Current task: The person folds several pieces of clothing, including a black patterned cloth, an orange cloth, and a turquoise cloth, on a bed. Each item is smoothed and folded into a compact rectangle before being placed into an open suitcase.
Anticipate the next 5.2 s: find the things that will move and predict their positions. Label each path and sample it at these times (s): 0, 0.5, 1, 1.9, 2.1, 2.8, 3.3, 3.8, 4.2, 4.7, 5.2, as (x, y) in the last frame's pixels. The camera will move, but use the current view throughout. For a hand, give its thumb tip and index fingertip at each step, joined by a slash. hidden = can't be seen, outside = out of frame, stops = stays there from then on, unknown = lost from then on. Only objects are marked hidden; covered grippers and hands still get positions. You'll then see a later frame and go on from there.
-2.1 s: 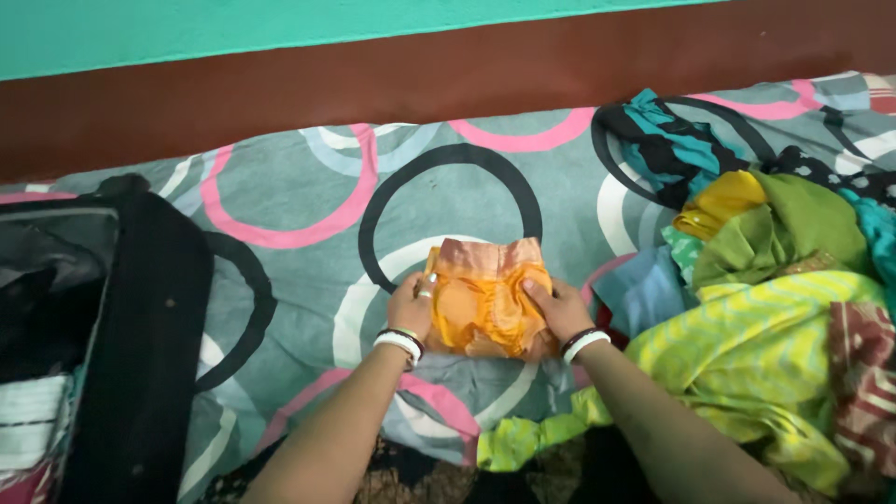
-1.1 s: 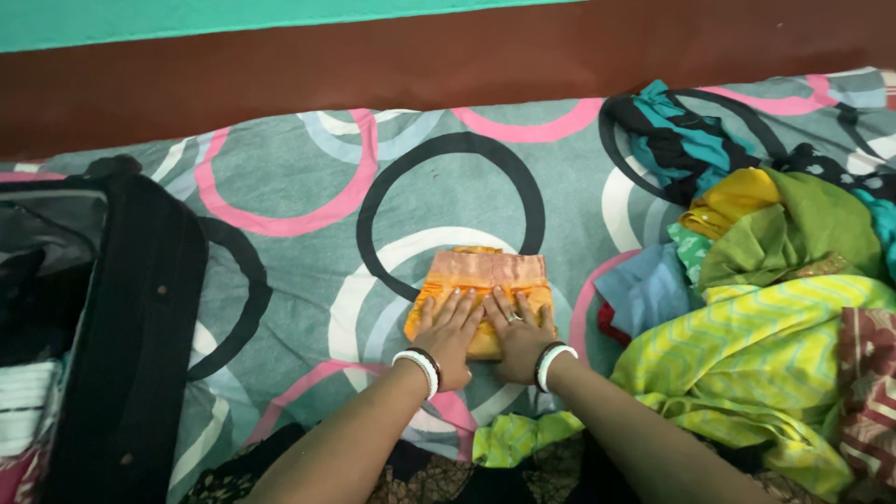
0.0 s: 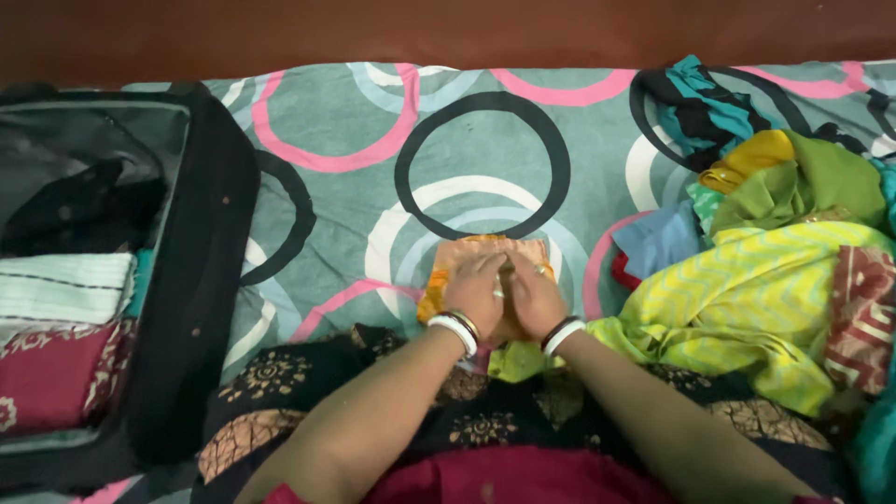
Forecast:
orange cloth with peach border: (483, 277) (488, 298) (492, 282) (487, 288) (488, 289) (487, 285) (492, 275) (486, 280) stops
left hand: (495, 287)/(501, 257) (493, 306)/(488, 260) (480, 279)/(459, 234) (481, 294)/(461, 249) (464, 275)/(433, 236) (506, 296)/(485, 252) (496, 277)/(472, 232) (508, 296)/(487, 249) (463, 272)/(432, 236) (506, 297)/(489, 250) (467, 279)/(434, 241)
right hand: (513, 280)/(509, 251) (494, 301)/(503, 261) (528, 269)/(545, 237) (520, 283)/(541, 249) (535, 270)/(561, 240) (494, 297)/(512, 254) (515, 272)/(533, 238) (489, 296)/(505, 250) (535, 270)/(567, 240) (488, 303)/(497, 257) (518, 282)/(544, 247)

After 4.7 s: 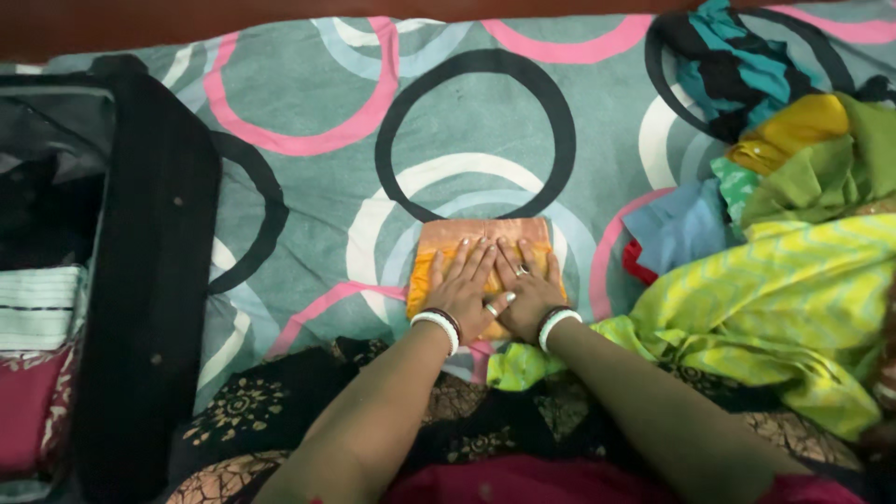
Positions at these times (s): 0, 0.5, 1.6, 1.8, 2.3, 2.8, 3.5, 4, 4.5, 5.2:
orange cloth with peach border: (484, 273) (486, 278) (484, 271) (484, 270) (488, 276) (482, 271) (487, 271) (481, 257) (492, 255) (491, 252)
left hand: (508, 298)/(489, 245) (464, 281)/(427, 237) (482, 293)/(436, 238) (483, 279)/(434, 226) (513, 312)/(487, 247) (474, 285)/(427, 242) (511, 310)/(487, 250) (463, 248)/(419, 222) (487, 319)/(490, 252) (496, 258)/(484, 223)
right hand: (488, 303)/(498, 250) (522, 279)/(550, 238) (507, 289)/(547, 240) (516, 271)/(557, 227) (488, 312)/(502, 249) (501, 294)/(548, 242) (495, 312)/(502, 249) (538, 253)/(553, 257) (550, 270)/(573, 249) (498, 282)/(514, 230)

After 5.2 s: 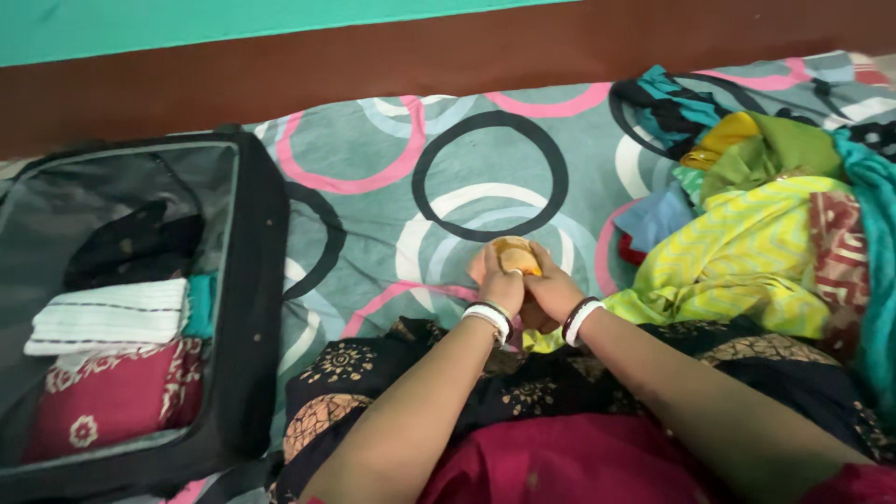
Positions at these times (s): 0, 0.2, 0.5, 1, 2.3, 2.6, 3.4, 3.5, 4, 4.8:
orange cloth with peach border: (511, 260) (537, 238) (546, 230) (511, 278) (531, 272) (480, 290) (71, 382) (75, 376) outside (110, 393)
left hand: (515, 267)/(502, 241) (512, 253)/(503, 232) (513, 239)/(537, 231) (503, 244)/(473, 222) (486, 269)/(489, 255) (436, 265)/(438, 252) (97, 351)/(87, 344) (98, 357)/(92, 355) (46, 357)/(12, 361) (207, 349)/(197, 321)
right hand: (521, 278)/(529, 239) (525, 285)/(538, 218) (550, 277)/(533, 221) (532, 337)/(495, 298) (569, 265)/(570, 251) (521, 276)/(514, 252) (232, 366)/(179, 340) (243, 368)/(193, 339) (240, 372)/(210, 357) (473, 273)/(461, 255)

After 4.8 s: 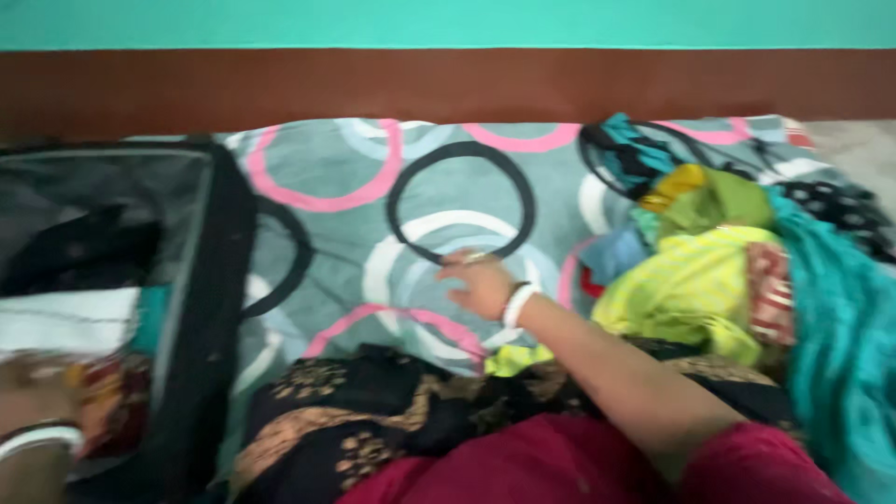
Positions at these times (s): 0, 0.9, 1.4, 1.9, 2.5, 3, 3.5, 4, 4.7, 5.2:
turquoise patterned cloth: (840, 336) (840, 336) outside (557, 270) (436, 286) (421, 283) (411, 282) (428, 266) (426, 251) (453, 234)
left hand: (171, 364)/(162, 334) (412, 331)/(406, 321) (414, 338)/(408, 332) (449, 290)/(459, 287) (408, 280)/(408, 281) (350, 272)/(307, 276) (327, 250)/(304, 251) (379, 313)/(361, 297) (329, 274)/(313, 249) (422, 326)/(422, 266)
right hand: (454, 295)/(443, 277) (710, 249)/(741, 227) (807, 262)/(822, 274) (435, 333)/(426, 316) (447, 370)/(451, 340) (518, 355)/(514, 346) (533, 301)/(545, 294) (515, 312)/(524, 279) (538, 271)/(561, 268) (614, 171)/(597, 173)

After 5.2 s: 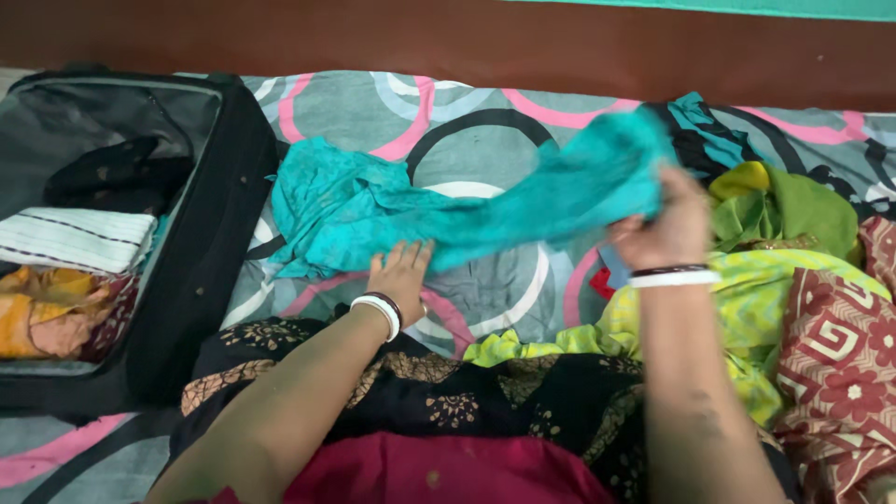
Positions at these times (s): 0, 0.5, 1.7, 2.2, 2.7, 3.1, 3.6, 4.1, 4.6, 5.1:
turquoise patterned cloth: (455, 217) (501, 271) (411, 250) (399, 257) (421, 266) (492, 186) (660, 203) (554, 164) (595, 41) (494, 286)
left hand: (423, 306)/(433, 244) (461, 340)/(465, 329) (493, 334)/(483, 310) (436, 310)/(433, 283) (416, 297)/(421, 275) (404, 114)/(370, 16) outside outside (439, 42)/outside (399, 387)/(415, 369)

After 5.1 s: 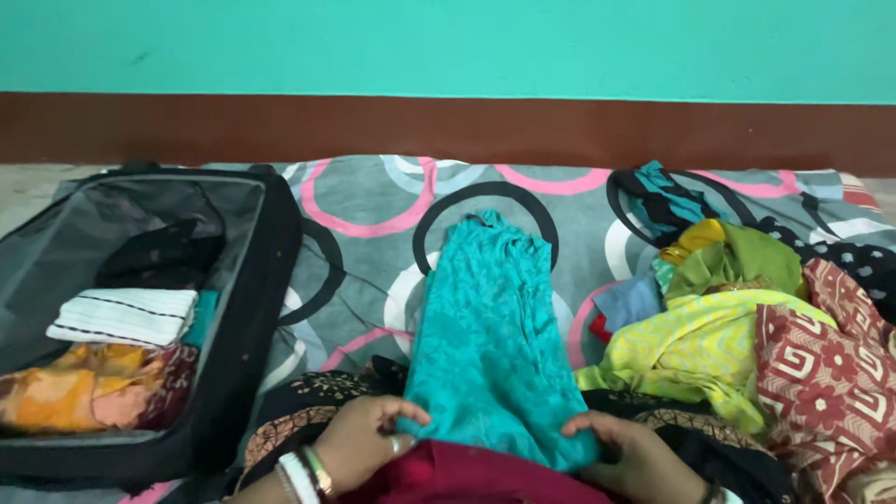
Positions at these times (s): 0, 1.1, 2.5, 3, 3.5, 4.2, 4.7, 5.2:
turquoise patterned cloth: (493, 343) (489, 285) (489, 301) (493, 328) (494, 325) (495, 317) (492, 336) (503, 308)
left hand: (412, 446)/(426, 427) (459, 343)/(473, 314) (507, 378)/(506, 337) (523, 429)/(535, 394) (513, 424)/(531, 385) (530, 421)/(536, 382) (523, 436)/(535, 402) (511, 346)/(515, 323)
right hand: (584, 474)/(565, 434) (520, 359)/(500, 318) (496, 322)/(488, 303) (482, 300)/(468, 277) (479, 284)/(471, 264) (473, 319)/(457, 300) (464, 275)/(456, 260) (523, 326)/(529, 296)

